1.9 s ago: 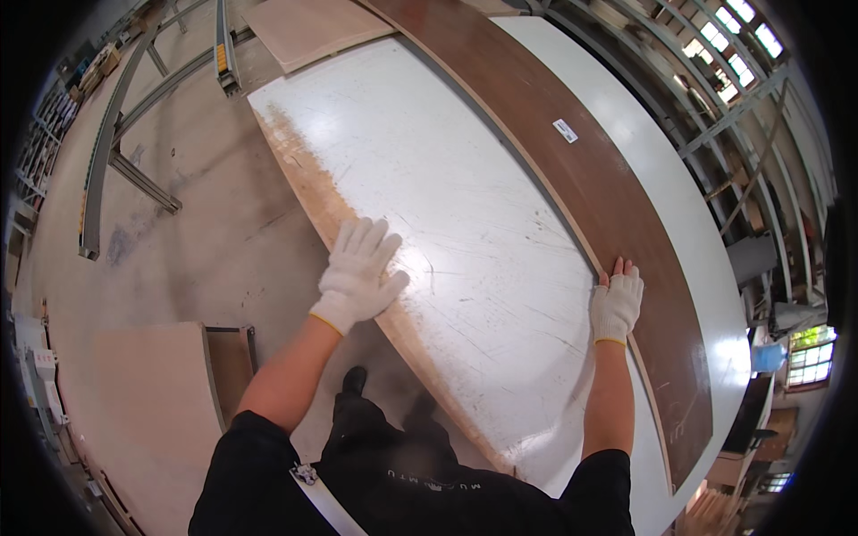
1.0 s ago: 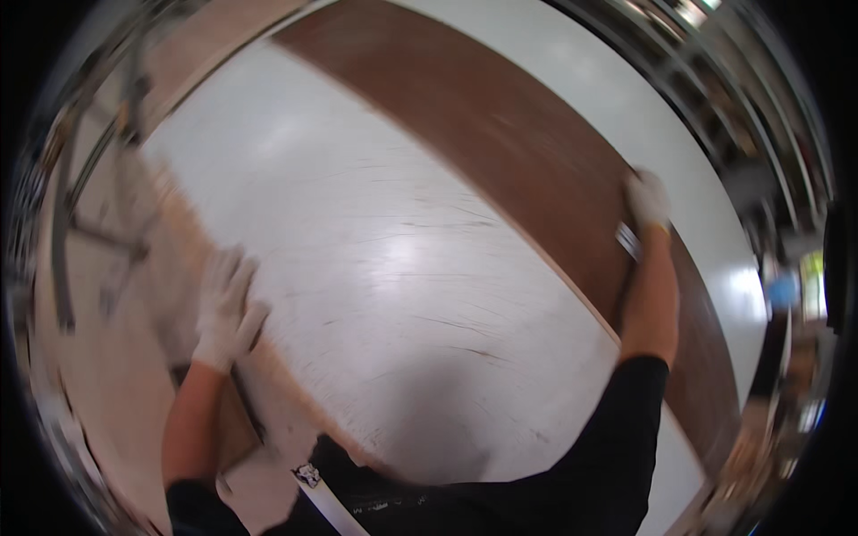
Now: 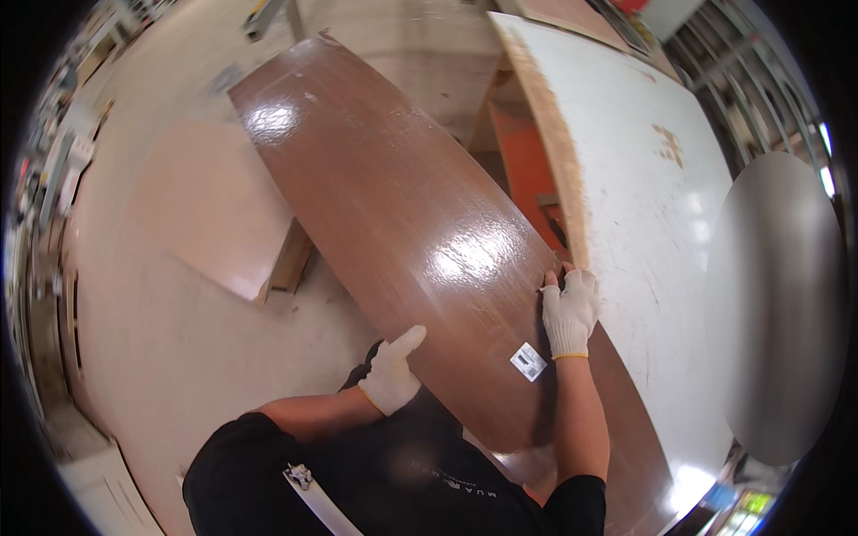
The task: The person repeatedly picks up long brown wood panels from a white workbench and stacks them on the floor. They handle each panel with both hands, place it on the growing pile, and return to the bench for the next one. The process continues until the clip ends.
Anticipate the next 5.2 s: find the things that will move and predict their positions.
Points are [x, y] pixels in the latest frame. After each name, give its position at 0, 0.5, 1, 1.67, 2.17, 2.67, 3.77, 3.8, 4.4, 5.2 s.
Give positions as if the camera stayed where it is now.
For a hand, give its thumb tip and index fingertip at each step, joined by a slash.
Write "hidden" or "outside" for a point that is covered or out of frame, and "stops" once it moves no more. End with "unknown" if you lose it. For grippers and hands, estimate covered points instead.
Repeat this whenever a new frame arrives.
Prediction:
long brown wood panel: [476, 301] [453, 311] [403, 282] [311, 233] [287, 214] [249, 187] [245, 168] [245, 168] [247, 167] [257, 170]
left hand: [415, 334]/[435, 325] [359, 328]/[369, 316] [283, 273]/[290, 265] [317, 310]/[333, 298] [282, 274]/[289, 261] [207, 217]/[216, 224] [247, 201]/[256, 224] [247, 201]/[255, 225] [245, 206]/[248, 232] [270, 225]/[271, 233]
right hand: [548, 276]/[562, 268] [572, 321]/[584, 324] [489, 260]/[506, 269] [440, 219]/[459, 224] [472, 198]/[496, 216] [304, 145]/[322, 152] [368, 140]/[381, 145] [368, 141]/[381, 147] [391, 158]/[403, 148] [404, 168]/[418, 168]

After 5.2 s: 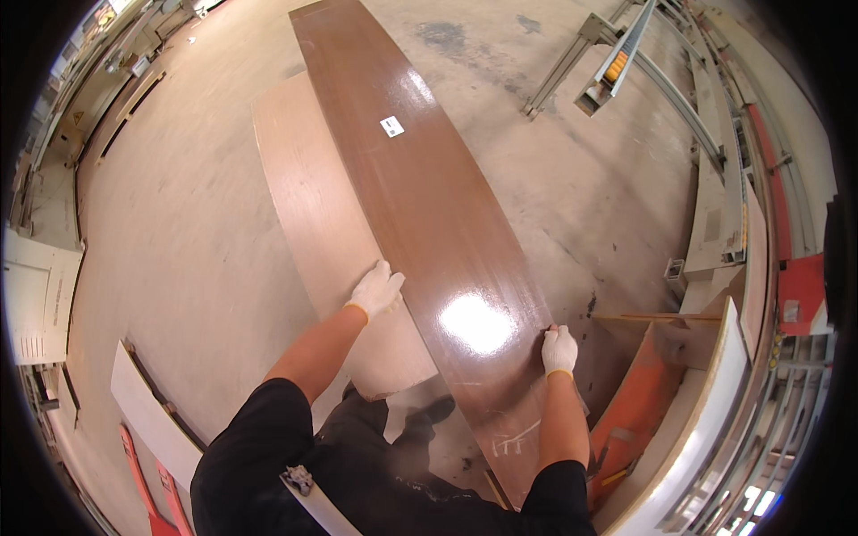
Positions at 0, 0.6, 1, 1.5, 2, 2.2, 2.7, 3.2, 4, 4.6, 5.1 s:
long brown wood panel: [422, 194] [393, 197] [386, 211] [395, 201] [428, 175] [427, 181] [459, 220] [491, 320] stops
long brown wood panel: hidden hidden hidden hidden hidden hidden hidden [683, 512] [647, 529] [623, 527] outside
left hand: [398, 277]/[390, 280] [366, 282]/[371, 297] [354, 293]/[364, 314] [373, 281]/[372, 300] [415, 257]/[393, 269] [425, 282]/[402, 253] [406, 296]/[401, 270] [421, 346]/[420, 325] [629, 512]/[633, 501] [634, 503]/[646, 490] outside
right hand: [549, 328]/[555, 332] [517, 345]/[510, 356] [515, 350]/[511, 360] [534, 329]/[529, 340] [550, 301]/[552, 310] [553, 322]/[564, 315] [556, 371]/[572, 359] [639, 535]/outside outside outside outside

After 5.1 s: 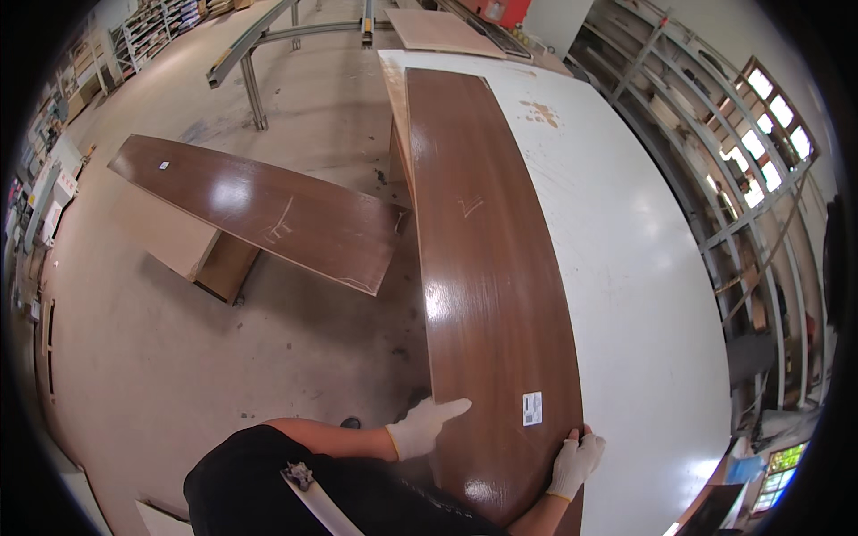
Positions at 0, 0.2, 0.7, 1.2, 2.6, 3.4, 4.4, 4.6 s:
long brown wood panel: [499, 322] [488, 330] [484, 344] [306, 349] [163, 179] [163, 173] [158, 194] [159, 196]
left hand: [462, 417]/[471, 406] [455, 415]/[464, 406] [449, 409]/[463, 398] [310, 457]/[326, 428] [161, 200]/[167, 204] [159, 199]/[163, 216] [162, 236]/[149, 231] [162, 237]/[149, 234]
right hand: [576, 434]/[582, 432] [571, 438]/[576, 436] [587, 415]/[580, 432] [479, 380]/[497, 406] [216, 148]/[231, 153] [208, 151]/[220, 152] [198, 172]/[209, 172] [201, 172]/[211, 171]

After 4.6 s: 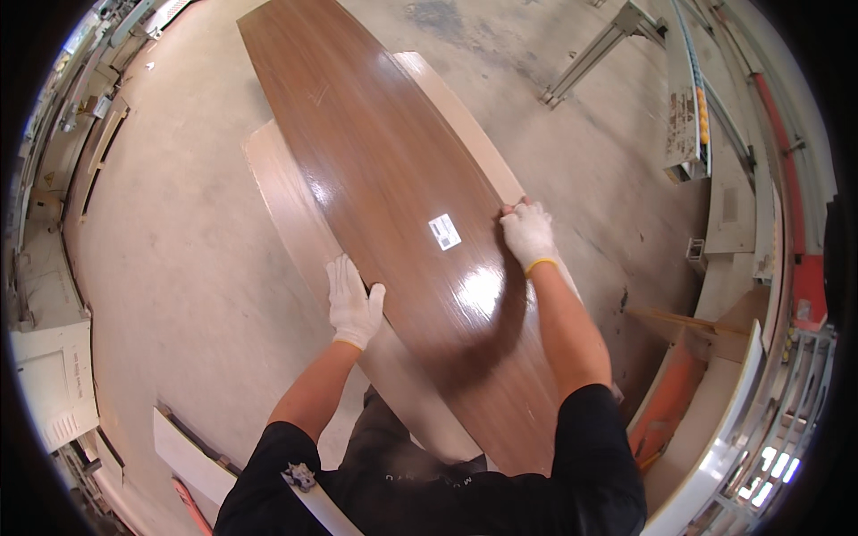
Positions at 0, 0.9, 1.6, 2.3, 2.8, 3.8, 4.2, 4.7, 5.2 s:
long brown wood panel: [409, 225] [391, 228] [400, 222] [501, 374] [592, 466] stops
wide brown wood panel: hidden hidden hidden outside [685, 527] [661, 505] [686, 452] [679, 474] [641, 532]
left hand: [376, 287]/[345, 258] [376, 294]/[339, 268] [357, 280]/[344, 263] [366, 298]/[350, 288] [572, 483]/[593, 477] [667, 484]/[674, 471] [668, 484]/[673, 473] [677, 474]/[683, 465] [608, 520]/[610, 516]
right hand: [502, 213]/[511, 211] [471, 188]/[469, 170] [461, 187]/[464, 169] [579, 384]/[575, 382] [660, 520]/[667, 525] outside outside/[647, 535] [667, 515]/[667, 513] [635, 533]/[637, 534]

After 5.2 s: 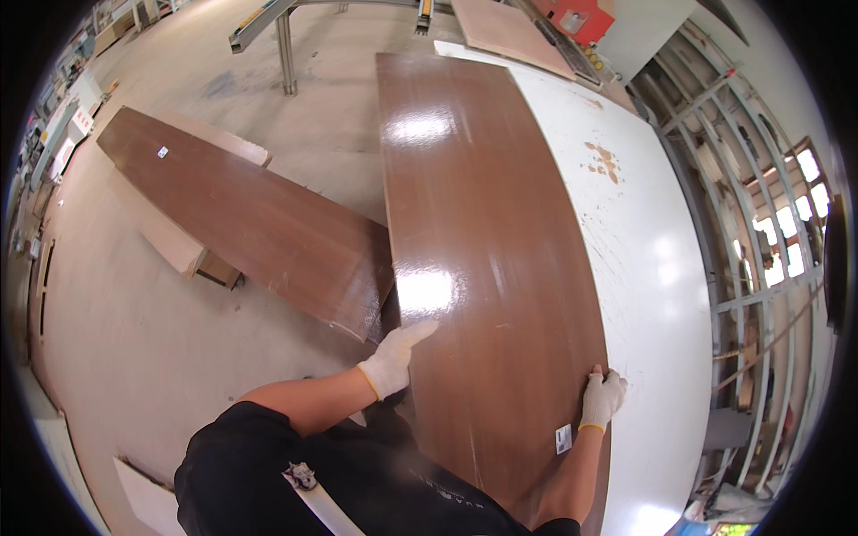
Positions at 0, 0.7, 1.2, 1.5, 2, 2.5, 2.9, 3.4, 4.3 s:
wide brown wood panel: [496, 308] [328, 301] [258, 328] [226, 286] [208, 203] [210, 187] [287, 224] [245, 238] [216, 189]
left hand: [426, 326]/[444, 328] [289, 358]/[305, 348] [231, 401]/[243, 389] [199, 363]/[209, 352] [152, 234]/[158, 231] [174, 248]/[182, 241] [199, 286]/[221, 283] [215, 295]/[222, 284] [155, 216]/[164, 233]
right hand: [596, 369]/[609, 373] [521, 343]/[540, 348] [468, 302]/[479, 314] [413, 241]/[434, 260] [281, 128]/[299, 138] [281, 132]/[289, 125] [604, 330]/[622, 335] [618, 362]/[611, 373] [426, 266]/[427, 284]

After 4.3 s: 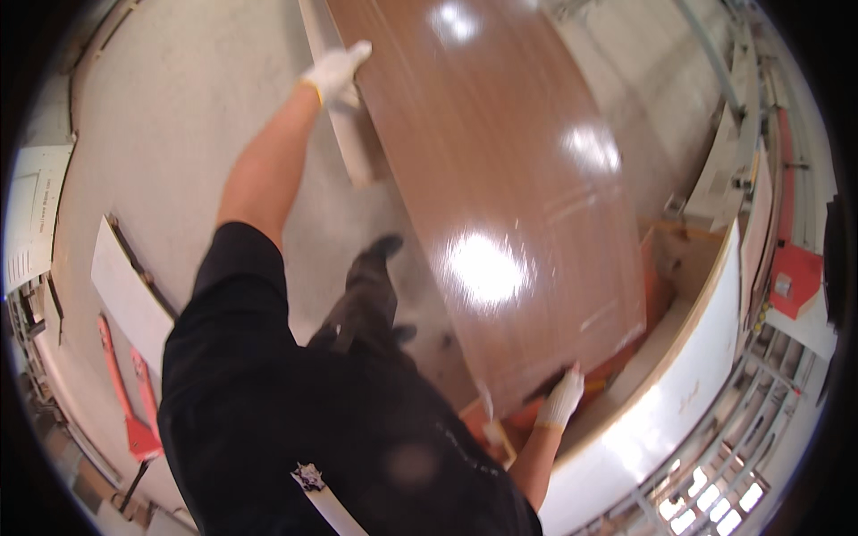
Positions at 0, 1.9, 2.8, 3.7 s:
wide brown wood panel: [476, 94] [449, 90] stops
narrow brown wood panel: hidden [733, 412] [709, 387] [639, 464]
left hand: [368, 48]/[359, 67] [582, 368]/[600, 353] [610, 399]/[624, 381] [611, 396]/[624, 377]
right hand: [576, 364]/[561, 366] [555, 436]/[567, 428] [588, 477]/[590, 469] [493, 532]/[492, 526]

